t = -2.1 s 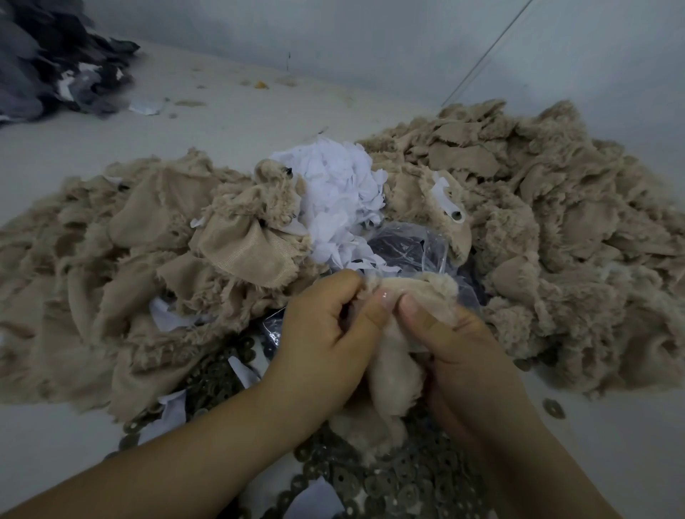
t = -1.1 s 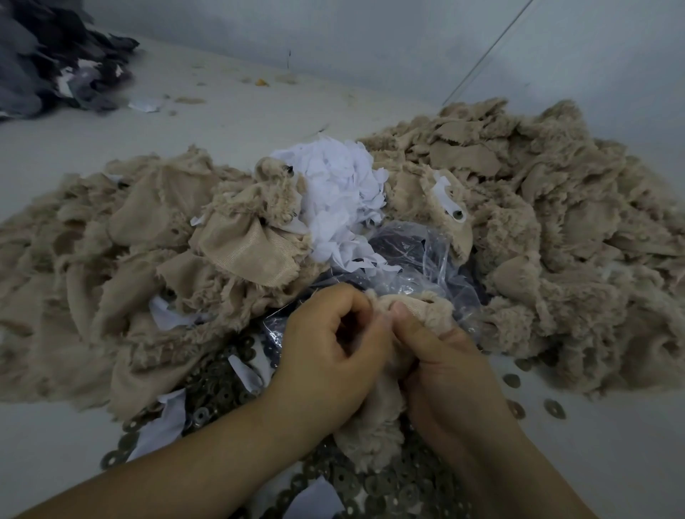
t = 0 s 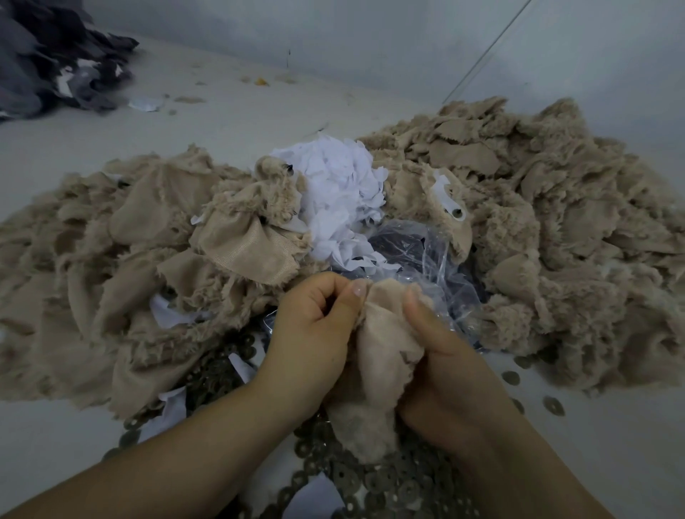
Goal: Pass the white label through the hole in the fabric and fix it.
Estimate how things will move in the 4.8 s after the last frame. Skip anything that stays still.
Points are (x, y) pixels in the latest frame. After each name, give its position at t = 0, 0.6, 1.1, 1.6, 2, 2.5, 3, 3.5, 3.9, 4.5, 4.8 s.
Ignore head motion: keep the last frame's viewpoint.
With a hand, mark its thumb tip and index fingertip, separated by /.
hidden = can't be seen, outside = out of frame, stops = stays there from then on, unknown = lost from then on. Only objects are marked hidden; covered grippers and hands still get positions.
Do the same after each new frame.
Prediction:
tan plush fabric piece: (377, 362) (379, 358) (382, 354) (382, 355) (380, 353) (381, 354) (376, 349) (384, 341) (383, 352) (388, 354) (387, 357)
clear plastic bag of black parts: (414, 274) (414, 274) (414, 274) (426, 287) (423, 283) (421, 282) (423, 279) (421, 269) stops
left hand: (358, 278)/(353, 317) (360, 296)/(357, 325) (359, 295)/(365, 319) (359, 294)/(358, 320) (357, 291)/(362, 316) (362, 292)/(364, 317) (352, 288)/(360, 308) (363, 279)/(372, 301) (385, 305)/(383, 304) (380, 306)/(381, 305) (383, 306)/(377, 312)
right hand: (389, 290)/(349, 297) (397, 302)/(361, 301) (459, 307)/(446, 303) (446, 305)/(446, 314) (442, 294)/(466, 311) (433, 305)/(444, 285) (464, 277)/(461, 247) (402, 313)/(401, 324) (386, 319)/(381, 326) (392, 317)/(392, 344) (390, 300)/(393, 342)

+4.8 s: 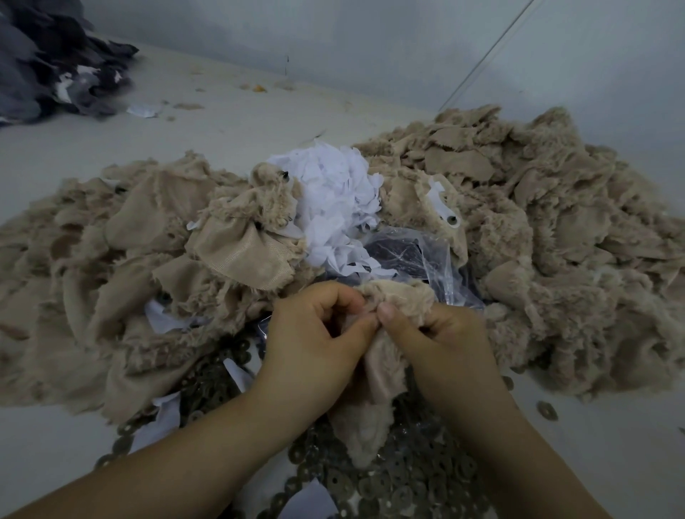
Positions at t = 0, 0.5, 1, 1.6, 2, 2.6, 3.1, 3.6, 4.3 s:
tan plush fabric piece: (380, 362) (382, 359) (384, 357) (382, 370) (374, 367) (371, 371) (368, 377) (366, 378) (371, 385)
left hand: (377, 312)/(371, 317) (372, 298)/(370, 312) (365, 295)/(369, 314) (374, 292)/(374, 318) (374, 304)/(374, 312) (373, 306)/(372, 311) (375, 318)/(374, 325) (372, 313)/(365, 328) (386, 320)/(382, 324)
right hand: (383, 306)/(386, 347) (386, 301)/(375, 299) (397, 291)/(376, 285) (382, 300)/(351, 302) (398, 307)/(346, 298) (378, 322)/(375, 304) (377, 330)/(373, 309) (388, 322)/(406, 353) (390, 313)/(384, 309)

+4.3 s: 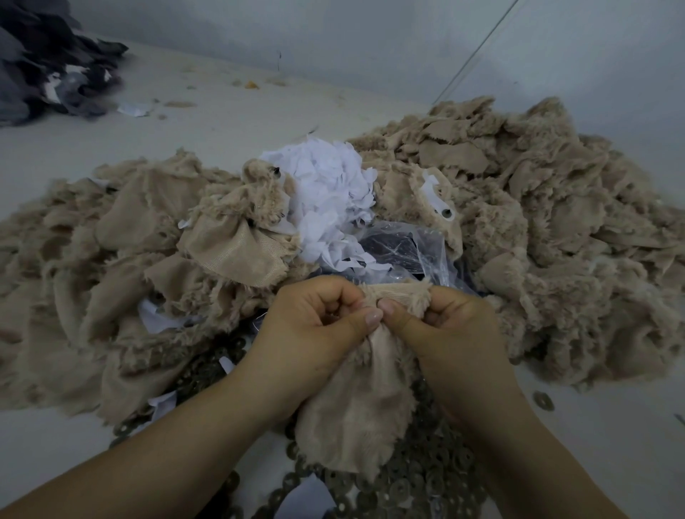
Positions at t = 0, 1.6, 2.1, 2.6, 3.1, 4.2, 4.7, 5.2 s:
tan plush fabric piece: (366, 380) hidden (373, 398) (382, 399) (382, 396) (378, 383) (395, 358) (391, 345)

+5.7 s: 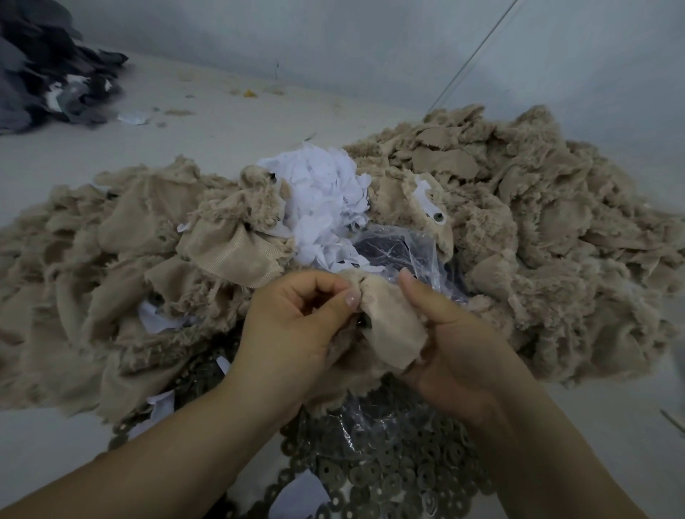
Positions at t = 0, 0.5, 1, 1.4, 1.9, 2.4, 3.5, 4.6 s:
tan plush fabric piece: (375, 337) (375, 338) (364, 346) (330, 344) (340, 342) (350, 347) (373, 334) (372, 343)
left hand: (358, 294)/(360, 300) (358, 303)/(355, 316) (361, 306)/(360, 319) (314, 293)/(319, 303) (326, 295)/(330, 305) (337, 302)/(338, 312) (364, 300)/(356, 312) (355, 301)/(355, 317)
right hand: (395, 275)/(355, 290) (382, 291)/(360, 291) (372, 310)/(363, 302) (375, 338)/(361, 337) (371, 354)/(365, 335) (373, 346)/(372, 339) (367, 317)/(359, 285) (376, 300)/(364, 300)

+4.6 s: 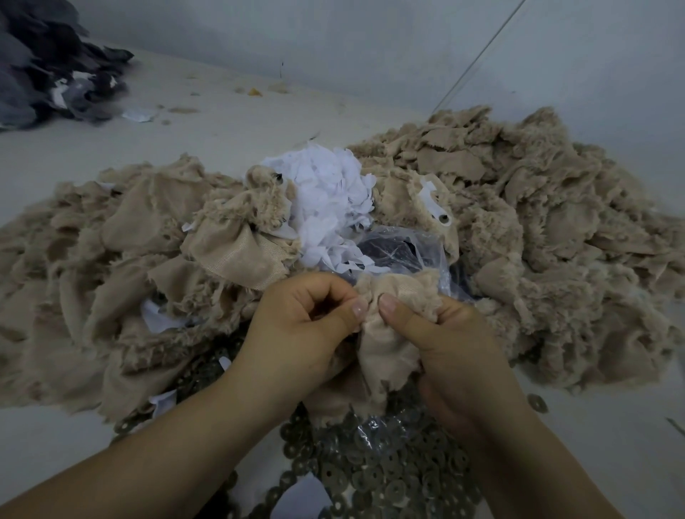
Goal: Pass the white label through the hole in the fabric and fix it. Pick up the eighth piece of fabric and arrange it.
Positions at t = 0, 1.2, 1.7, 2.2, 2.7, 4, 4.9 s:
tan plush fabric piece: (377, 347) (370, 352) (356, 347) (349, 355) (351, 351) (344, 366) (355, 362)
white label strip: hidden hidden (366, 264) (386, 305) (359, 288) (355, 277) (380, 292)
dark round washer: hidden hidden (358, 342) (358, 343) (359, 352) (360, 370) (375, 348)
left hand: (360, 303)/(360, 320) (347, 301)/(360, 302) (353, 255)/(354, 265) (388, 301)/(392, 301) (323, 266)/(321, 278) (334, 240)/(349, 244) (368, 306)/(380, 306)
right hand: (382, 303)/(369, 303) (374, 321)/(361, 304) (376, 312)/(368, 295) (379, 309)/(371, 284) (377, 320)/(367, 309) (370, 334)/(359, 306) (383, 308)/(384, 314)

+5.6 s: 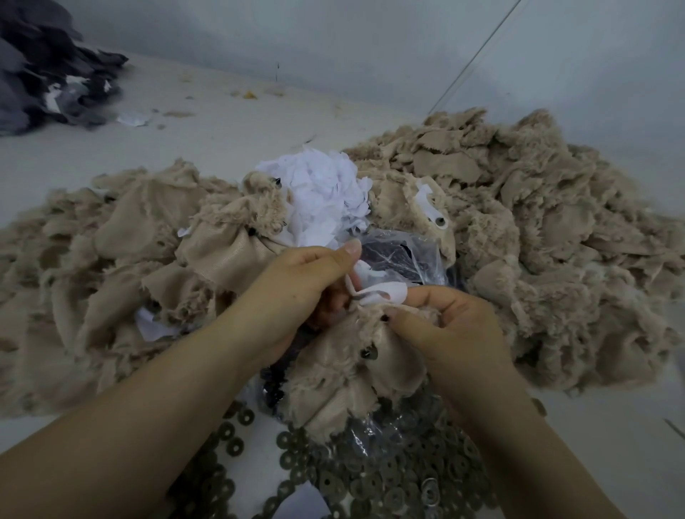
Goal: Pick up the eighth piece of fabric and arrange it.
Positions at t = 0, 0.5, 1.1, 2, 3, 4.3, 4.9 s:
white label strip: (377, 291) (360, 272) (379, 369) (375, 362) (397, 351) stops
left hand: (365, 247)/(360, 291) (346, 274)/(351, 257) (384, 317)/(380, 319) (379, 316)/(375, 321) (370, 322)/(371, 318) (370, 308)/(371, 313) (365, 304)/(368, 310)

